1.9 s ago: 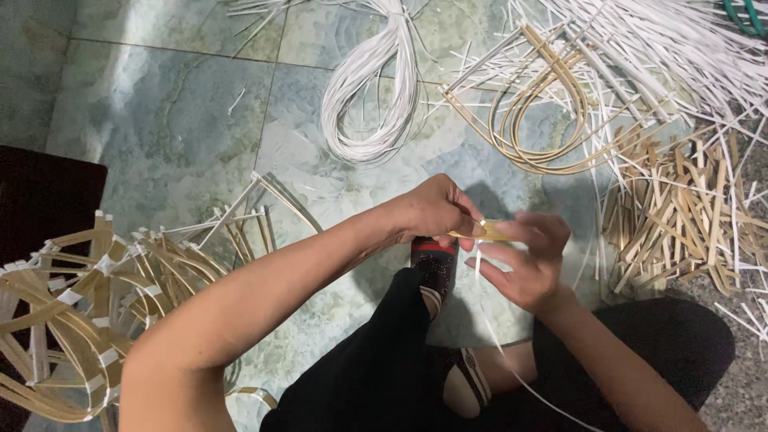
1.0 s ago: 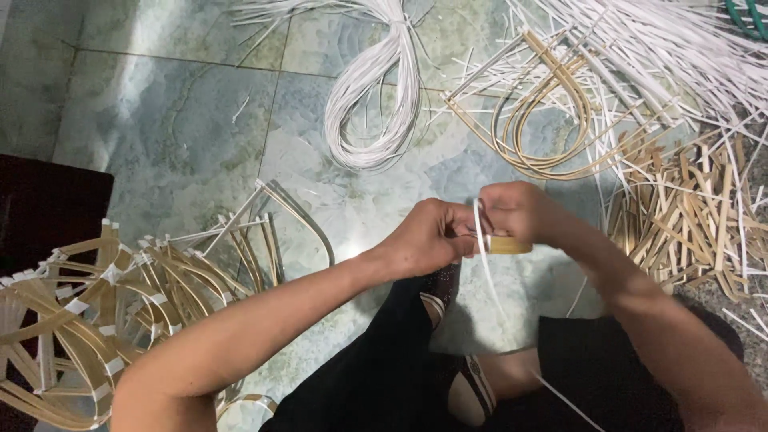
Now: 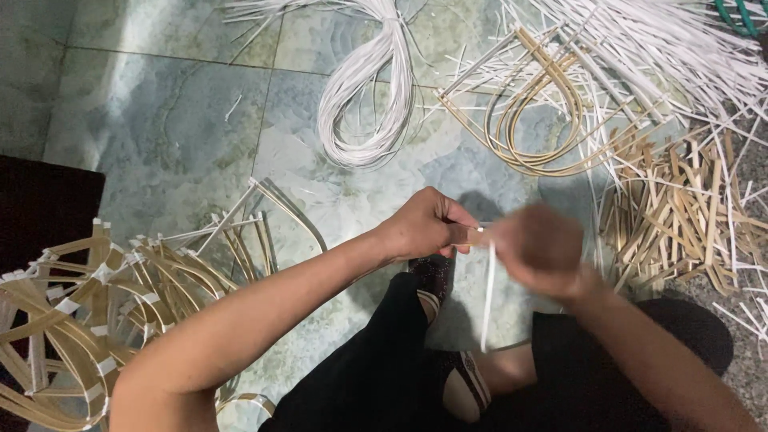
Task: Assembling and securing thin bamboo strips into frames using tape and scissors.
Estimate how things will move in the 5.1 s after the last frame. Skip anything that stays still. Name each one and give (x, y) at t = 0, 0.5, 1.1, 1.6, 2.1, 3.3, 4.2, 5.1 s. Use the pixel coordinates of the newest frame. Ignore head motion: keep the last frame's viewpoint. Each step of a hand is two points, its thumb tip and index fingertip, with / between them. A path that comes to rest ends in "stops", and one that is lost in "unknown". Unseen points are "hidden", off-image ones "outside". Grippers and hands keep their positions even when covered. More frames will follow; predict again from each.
U-shaped bamboo frame with white crossbars: (478, 236) (493, 238) (487, 237) (476, 240) (490, 238) (495, 238) (477, 239) (473, 238)
thin white binding strip: (490, 282) (451, 243) (482, 226) (486, 260) (448, 248) (462, 244) (428, 270) (461, 251)
left hand: (474, 234)/(476, 238) (479, 241)/(477, 242) (474, 232)/(466, 238) (473, 237)/(472, 242) (475, 232)/(477, 235) (476, 232)/(483, 230) (469, 240)/(462, 249) (472, 229)/(463, 239)
right hand: (494, 242)/(488, 238) (487, 202)/(493, 208) (524, 194)/(530, 193) (480, 213)/(482, 213) (473, 211)/(480, 224) (485, 212)/(494, 221) (478, 207)/(485, 209) (465, 262)/(462, 257)

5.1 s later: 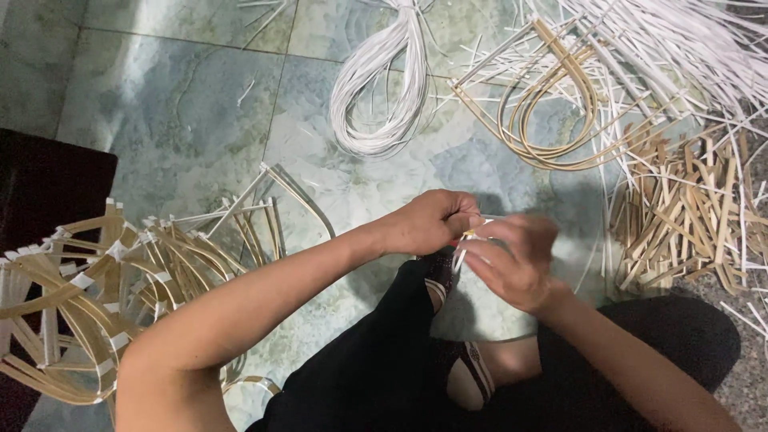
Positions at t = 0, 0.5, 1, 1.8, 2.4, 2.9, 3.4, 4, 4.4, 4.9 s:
U-shaped bamboo frame with white crossbars: (478, 230) (503, 230) (494, 223) (485, 230) (488, 226) (494, 226) (479, 223) (488, 227) (498, 227) (489, 223)
thin white binding strip: (466, 242) (504, 210) (482, 221) (511, 262) (536, 247) (486, 220) (468, 265) (500, 211) (519, 178) (521, 220)
left hand: (477, 221)/(467, 230) (488, 241)/(484, 232) (480, 233)/(482, 225) (487, 244)/(496, 231) (473, 237)/(460, 217) (468, 233)/(481, 223) (467, 234)/(480, 222) (478, 249)/(489, 223) (479, 240)/(492, 218) (476, 241)/(488, 215)
right hand: (469, 253)/(467, 249) (504, 196)/(506, 202) (522, 208)/(524, 202) (503, 233)/(500, 227) (480, 207)/(475, 202) (490, 201)/(494, 213) (463, 260)/(458, 257) (506, 192)/(507, 200) (556, 129)/(564, 121) (523, 184)/(512, 184)

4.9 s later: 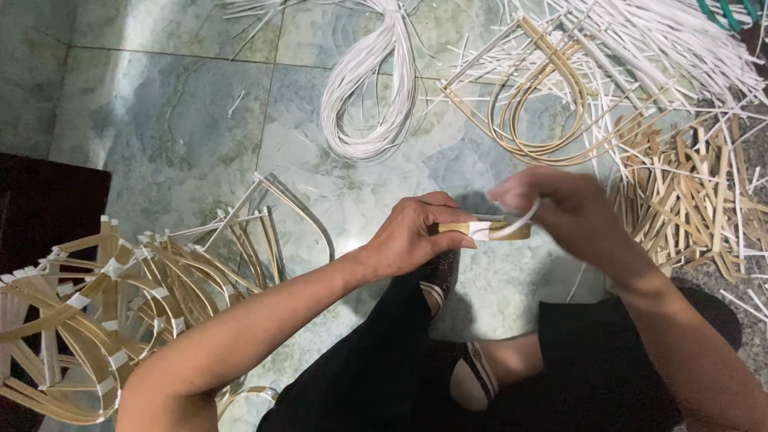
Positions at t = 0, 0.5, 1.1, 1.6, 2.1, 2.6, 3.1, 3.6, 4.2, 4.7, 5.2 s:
U-shaped bamboo frame with white crossbars: (482, 229) (473, 228) (472, 229) (475, 229) (476, 230) (473, 227) (468, 223) (477, 227) (477, 224) (478, 221) (483, 222)
thin white binding strip: (514, 224) (492, 221) (487, 223) (491, 216) (487, 216) (485, 213) (485, 205) (477, 246) (470, 264) (483, 241) (509, 196)
right hand: (513, 190)/(503, 190) (491, 219)/(486, 211) (476, 229)/(471, 219) (479, 234)/(478, 221) (477, 239)/(473, 224) (477, 232)/(476, 221) (489, 234)/(499, 219) (499, 316)/(504, 310) (488, 261)/(478, 255) (481, 261)/(491, 261) (497, 205)/(493, 205)

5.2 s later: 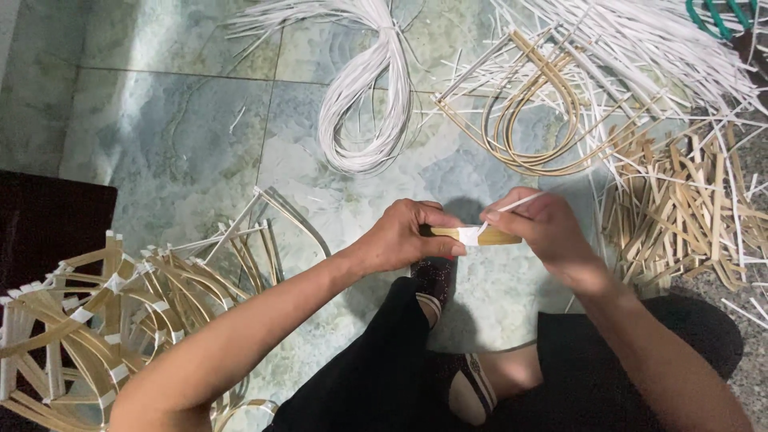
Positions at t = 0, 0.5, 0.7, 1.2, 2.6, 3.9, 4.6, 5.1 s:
U-shaped bamboo frame with white crossbars: (476, 235) (481, 213) (555, 158) (603, 171) (631, 312) (627, 303) (628, 304) (508, 201)
thin white binding strip: (504, 209) (521, 206) (501, 220) (506, 266) (540, 236) (539, 236) (506, 232) (512, 265)
left hand: (461, 252)/(470, 235) (487, 281)/(500, 271) (487, 297)/(502, 284) (493, 253)/(507, 270) (503, 223)/(515, 231) (502, 229)/(518, 236) (492, 221)/(509, 231) (488, 220)/(500, 225)
right hand: (492, 218)/(488, 218) (504, 249)/(510, 250) (519, 270)/(526, 261) (529, 269)/(545, 271) (526, 235)/(536, 222) (519, 240)/(526, 228) (498, 258)/(505, 221) (499, 305)/(507, 265)

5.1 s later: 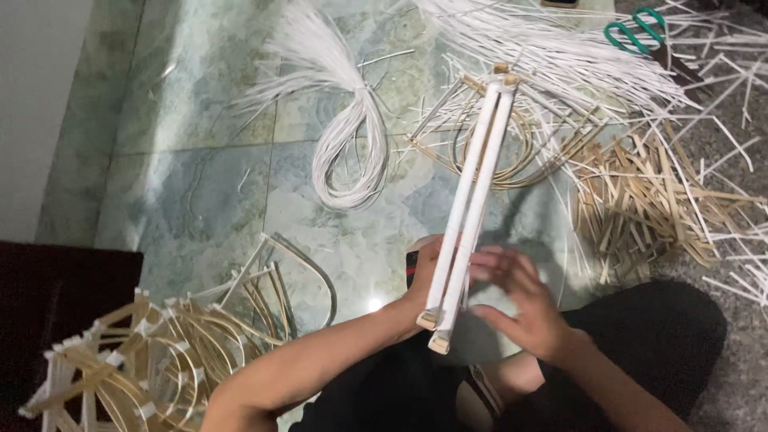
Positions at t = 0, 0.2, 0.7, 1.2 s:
U-shaped bamboo frame with white crossbars: (470, 222) (427, 233) (376, 249) (372, 222)
thin white binding strip: (471, 267) (475, 278) (467, 306) (420, 303)
left hand: (458, 241)/(469, 244) (461, 245)/(468, 251) (455, 271)/(466, 276) (402, 249)/(408, 257)
right hand: (473, 309)/(468, 269) (484, 294)/(479, 289) (481, 325)/(482, 332) (703, 431)/(698, 430)

